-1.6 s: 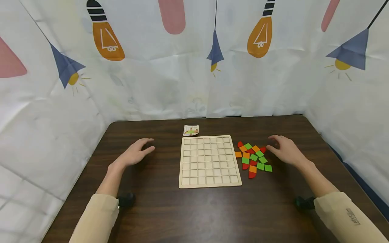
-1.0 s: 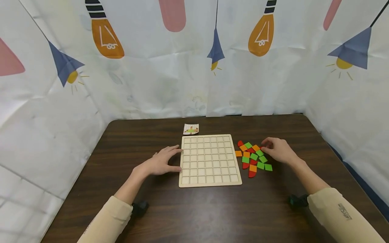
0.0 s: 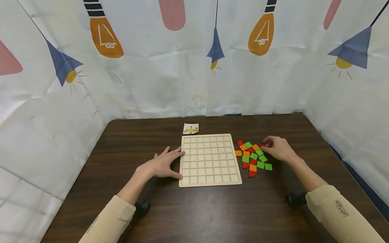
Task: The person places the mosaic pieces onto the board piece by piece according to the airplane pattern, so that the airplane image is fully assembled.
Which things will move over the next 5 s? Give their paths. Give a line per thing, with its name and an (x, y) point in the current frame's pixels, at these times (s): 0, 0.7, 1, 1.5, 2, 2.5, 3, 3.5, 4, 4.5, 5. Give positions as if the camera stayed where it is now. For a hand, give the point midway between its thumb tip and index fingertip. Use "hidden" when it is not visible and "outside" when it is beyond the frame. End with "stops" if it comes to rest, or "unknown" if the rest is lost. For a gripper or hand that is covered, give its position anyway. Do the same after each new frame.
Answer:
red quarter-circle tile: (263, 146) (263, 145) (263, 144) (262, 144) (253, 142) (241, 146) (234, 148) (230, 148) stops
right hand: (258, 147) (259, 147) (259, 147) (257, 146) (248, 145) (237, 148) (229, 151) (224, 152) (223, 153) (223, 151) (232, 147)

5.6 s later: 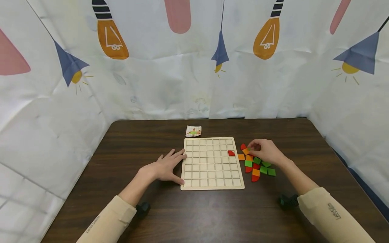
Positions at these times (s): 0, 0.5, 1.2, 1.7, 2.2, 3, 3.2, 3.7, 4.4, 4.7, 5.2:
orange square tile: (246, 151) (246, 151) (242, 148) (241, 149) (242, 149) (243, 148) (243, 147) (242, 150) (238, 155) (236, 157) (234, 159)
right hand: (244, 152) (242, 152) (237, 148) (237, 150) (238, 151) (239, 150) (239, 150) (237, 152) (234, 158) (232, 159) (230, 162)

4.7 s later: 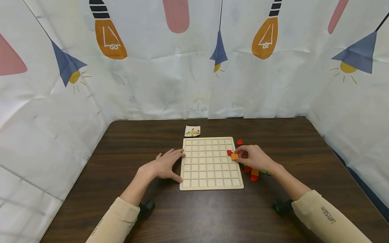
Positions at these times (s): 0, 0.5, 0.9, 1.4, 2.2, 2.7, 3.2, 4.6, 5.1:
red quarter-circle tile: (247, 169) (247, 169) (247, 169) (247, 169) (247, 169) (247, 169) (244, 171) (245, 170) (239, 168)
right hand: (231, 159) (229, 162) (228, 162) (228, 162) (238, 160) (242, 168) (241, 172) (240, 173) (235, 172)

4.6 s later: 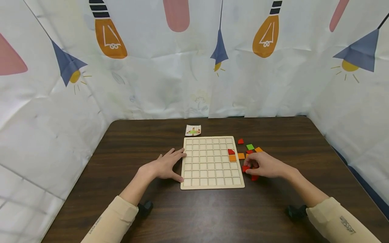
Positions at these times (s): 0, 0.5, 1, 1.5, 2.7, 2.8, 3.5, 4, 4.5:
red quarter-circle tile: (246, 169) (240, 168) (237, 166) (235, 164) stops
right hand: (241, 172) (236, 171) (232, 168) (230, 168) (247, 154) (247, 152) (248, 148) (248, 147) (254, 148)

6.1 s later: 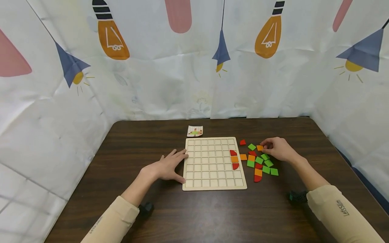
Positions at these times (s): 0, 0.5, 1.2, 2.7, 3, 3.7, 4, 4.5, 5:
orange square tile: (260, 148) (260, 146) (256, 144) (239, 153) (239, 153) (238, 154) (238, 155) (237, 155) (233, 156)
right hand: (258, 149) (257, 149) (254, 147) (236, 156) unknown

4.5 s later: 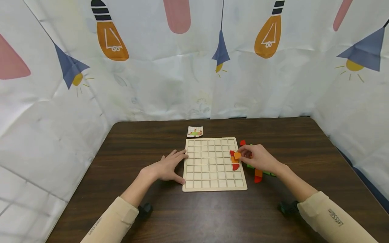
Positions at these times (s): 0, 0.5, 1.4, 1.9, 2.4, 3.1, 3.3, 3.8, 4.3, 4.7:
orange square tile: (238, 155) (233, 157) (230, 159) stops
right hand: (234, 158) (230, 159) (226, 161) (225, 161) (224, 162) (235, 151) (241, 149) (246, 151) (244, 156) (240, 158)

